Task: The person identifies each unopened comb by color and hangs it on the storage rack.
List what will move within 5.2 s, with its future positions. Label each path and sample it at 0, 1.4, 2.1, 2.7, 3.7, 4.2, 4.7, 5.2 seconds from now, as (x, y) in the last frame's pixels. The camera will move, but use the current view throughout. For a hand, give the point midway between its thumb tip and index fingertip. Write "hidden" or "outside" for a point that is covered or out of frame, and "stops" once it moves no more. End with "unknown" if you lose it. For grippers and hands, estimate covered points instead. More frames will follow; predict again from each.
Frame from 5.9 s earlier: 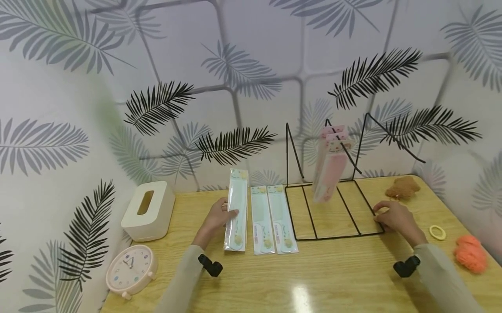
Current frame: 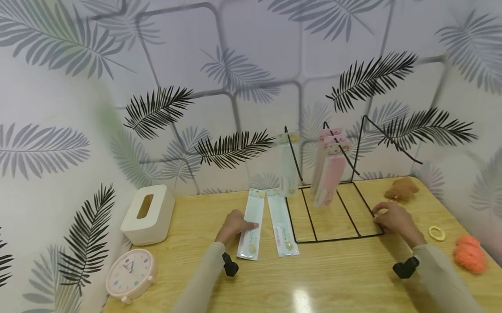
packaged light green comb: (252, 224) (253, 198) (271, 207) (288, 221) (295, 218) (292, 199) (289, 177) (290, 170)
left hand: (253, 219) (250, 190) (265, 201) (278, 214) (285, 209) (283, 192) (281, 175) (277, 173)

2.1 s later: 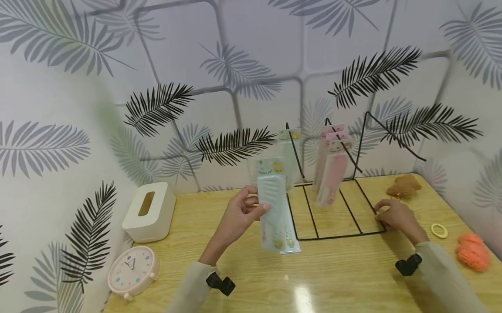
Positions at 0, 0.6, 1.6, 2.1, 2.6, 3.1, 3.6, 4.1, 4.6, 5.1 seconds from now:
packaged light green comb: (272, 205) (290, 219) (297, 216) (294, 197) (290, 175) (291, 168) stops
packaged light green comb: (289, 223) (289, 223) (289, 223) (289, 223) (289, 223) (289, 223) (289, 223) (285, 220) (272, 222) (256, 202)
left hand: (266, 199) (280, 212) (287, 207) (285, 190) (282, 172) (279, 171) (270, 185) (280, 210) (272, 215) (254, 196)

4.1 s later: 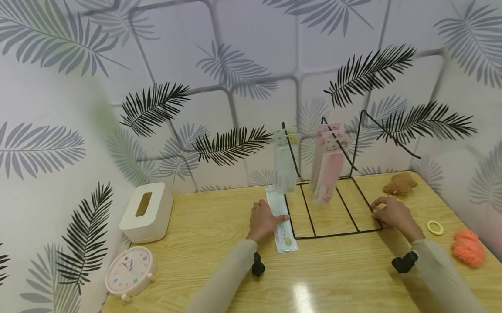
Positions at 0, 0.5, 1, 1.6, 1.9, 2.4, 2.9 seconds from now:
packaged light green comb: (281, 219) (268, 221) (251, 202) (257, 183) (273, 198) (296, 218) (300, 215)
left hand: (277, 208) (270, 214) (252, 196) (255, 186) (269, 199) (288, 219) (289, 216)

